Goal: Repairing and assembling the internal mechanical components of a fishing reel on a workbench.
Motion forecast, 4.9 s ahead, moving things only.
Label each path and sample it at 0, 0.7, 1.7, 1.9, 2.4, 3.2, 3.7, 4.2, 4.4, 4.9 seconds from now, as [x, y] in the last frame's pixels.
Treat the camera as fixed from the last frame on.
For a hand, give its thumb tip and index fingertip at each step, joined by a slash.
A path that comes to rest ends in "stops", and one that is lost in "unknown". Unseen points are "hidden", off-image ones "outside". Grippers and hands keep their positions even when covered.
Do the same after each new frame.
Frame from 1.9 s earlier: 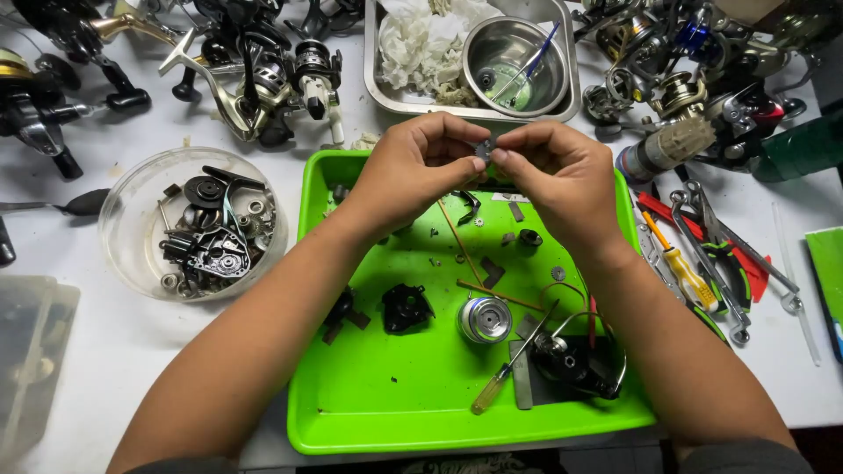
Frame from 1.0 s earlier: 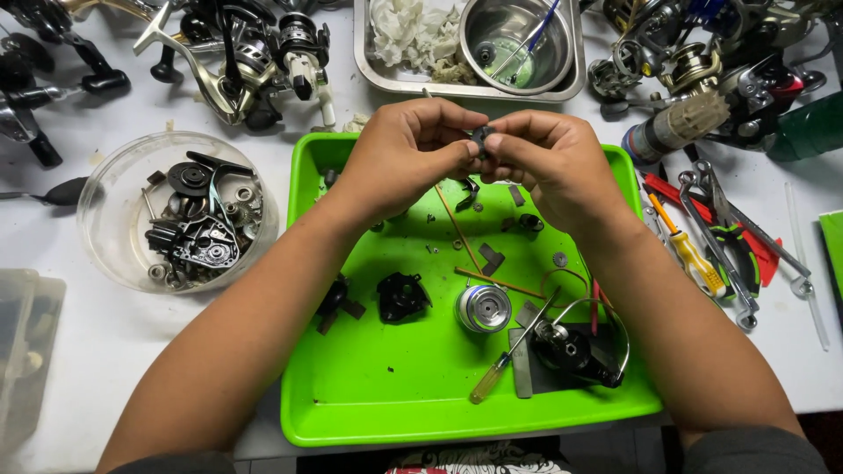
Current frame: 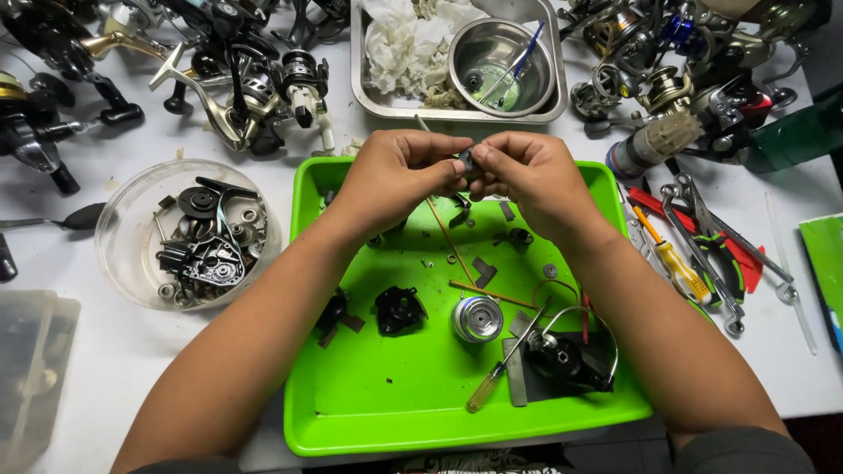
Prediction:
left hand: [463, 168]/[469, 143] [461, 165]/[467, 139] [463, 160]/[470, 138] [461, 164]/[465, 145] [461, 164]/[470, 139] [459, 150]/[465, 147] [462, 157]/[465, 148] [463, 162]/[462, 154] [462, 163]/[461, 149] [460, 160]/[465, 162]
right hand: [480, 150]/[474, 157] [471, 155]/[470, 146] [466, 161]/[473, 130] [472, 164]/[478, 126] [462, 167]/[468, 133] [472, 156]/[472, 140] [476, 149]/[472, 133] [466, 157]/[462, 144] [469, 151]/[464, 142] [477, 156]/[475, 139]

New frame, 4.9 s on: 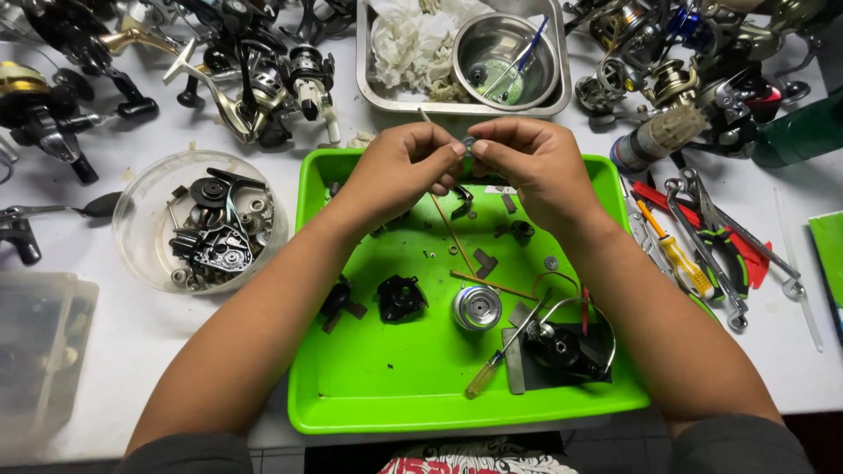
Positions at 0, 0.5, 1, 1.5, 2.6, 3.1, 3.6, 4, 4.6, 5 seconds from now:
small round gray metal gear: [469, 144] [469, 140] [468, 141] [471, 137] [476, 126] [472, 123] stops
left hand: [458, 152]/[464, 154] [456, 153]/[461, 157] [457, 151]/[462, 165] [459, 151]/[466, 164] [459, 123]/[469, 144] [459, 121]/[468, 134] [454, 114]/[459, 133] [455, 124]/[454, 144] [451, 120]/[457, 138] [460, 124]/[448, 142]
right hand: [476, 148]/[475, 132] [478, 146]/[473, 137] [480, 143]/[474, 134] [479, 139]/[472, 135] [480, 137]/[478, 115] [478, 128]/[478, 111] [474, 128]/[472, 113] [473, 125]/[467, 117] [473, 119]/[470, 108] [478, 123]/[471, 115]

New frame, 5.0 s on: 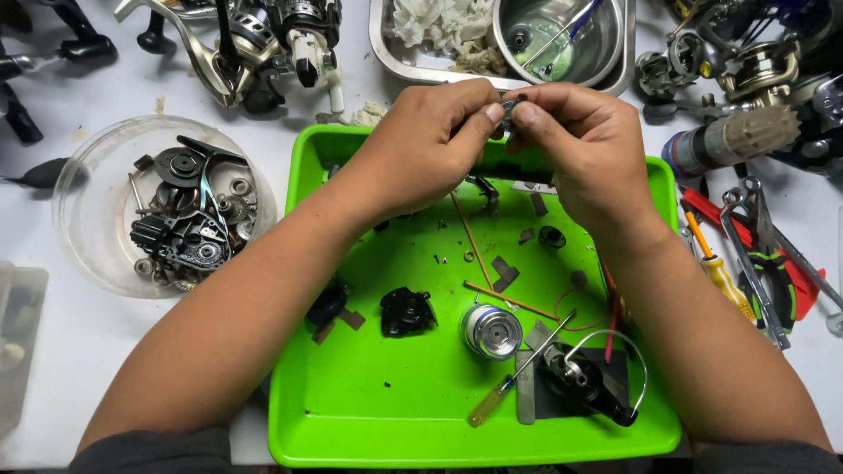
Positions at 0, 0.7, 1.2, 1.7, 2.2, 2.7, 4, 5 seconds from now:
small round gray metal gear: [508, 111] [512, 105] [510, 104] [510, 105] [509, 117] [512, 122] [513, 112] [528, 96]
left hand: [497, 114]/[479, 135] [498, 108]/[491, 141] [495, 108]/[483, 140] [492, 107]/[506, 133] [491, 109]/[502, 139] [494, 110]/[499, 139] [517, 97]/[516, 106] [492, 85]/[494, 86]
right hand: [519, 113]/[511, 99] [512, 124]/[510, 91] [516, 119]/[509, 89] [522, 108]/[517, 94] [514, 114]/[511, 107] [517, 119]/[514, 116] [514, 101]/[515, 103] [542, 95]/[546, 73]

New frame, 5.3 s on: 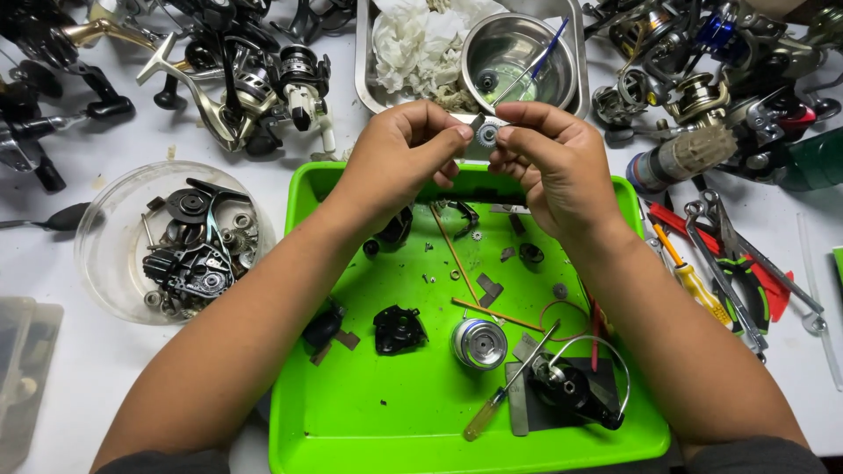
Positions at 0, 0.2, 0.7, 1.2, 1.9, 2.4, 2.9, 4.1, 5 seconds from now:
small round gray metal gear: [487, 136] [484, 141] [478, 142] stops
right hand: [500, 133]/[502, 112] [495, 137]/[495, 114] [491, 143]/[492, 115] [481, 139]/[481, 124] [479, 148]/[498, 93] [480, 149]/[495, 102] [480, 148]/[495, 101] [488, 137]/[488, 127] [482, 141]/[482, 135]

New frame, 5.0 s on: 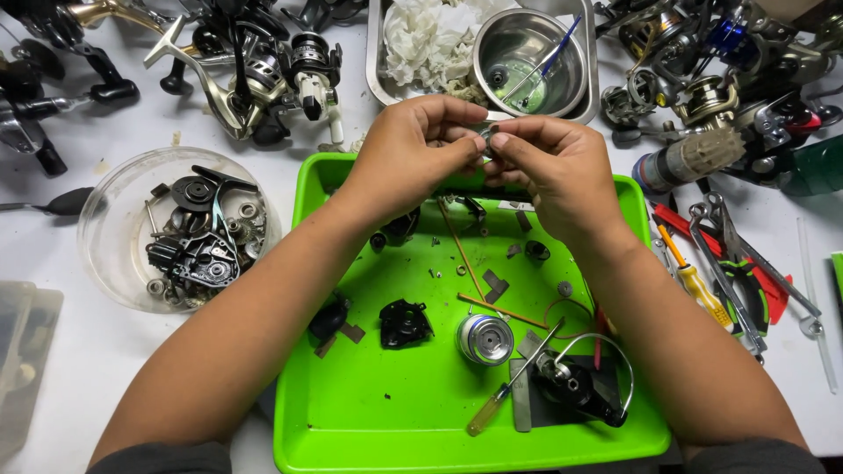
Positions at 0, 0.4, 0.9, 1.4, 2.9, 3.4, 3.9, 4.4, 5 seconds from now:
small round gray metal gear: [487, 141] [489, 146] [487, 147] [484, 148] [486, 144] [487, 145] [486, 137] [481, 134] [475, 129]
left hand: [478, 144]/[485, 119] [477, 144]/[491, 130] [477, 148]/[486, 119] [476, 147]/[482, 105] [473, 152]/[483, 102] [475, 150]/[486, 99] [476, 141]/[491, 115] [472, 133]/[479, 116] [473, 126]/[473, 114]

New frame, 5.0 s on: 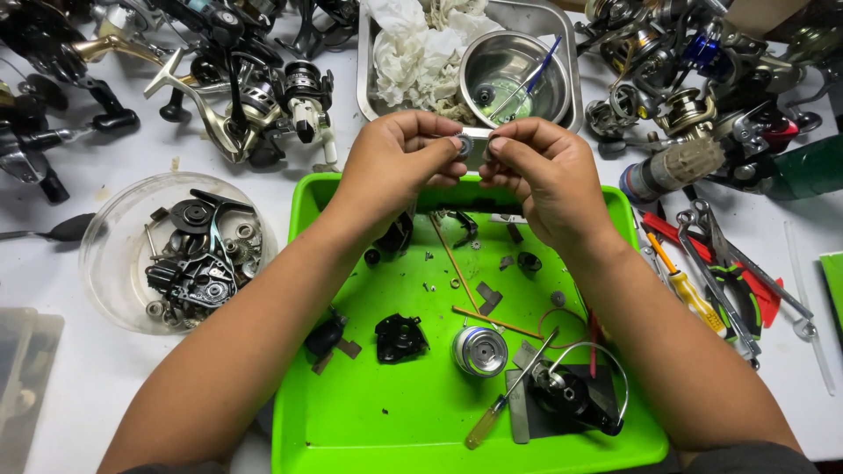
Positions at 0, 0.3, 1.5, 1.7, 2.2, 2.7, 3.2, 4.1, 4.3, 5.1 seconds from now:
small round gray metal gear: [462, 146] [461, 141] [474, 155] [475, 153] [476, 157] stops
left hand: [459, 143]/[460, 132] [456, 140]/[455, 130] [467, 154]/[476, 145] [465, 154]/[476, 146] [468, 158]/[479, 149] [467, 159]/[479, 148] [468, 157]/[479, 148] [470, 166]/[480, 158] [469, 164]/[480, 154] [467, 161]/[478, 151]
right hand: [492, 142]/[493, 139] [480, 150]/[483, 139] [478, 154]/[477, 144] [475, 153]/[476, 146] [475, 157]/[475, 151] [473, 159]/[477, 149] [471, 158]/[474, 149] [472, 168]/[475, 163] stops

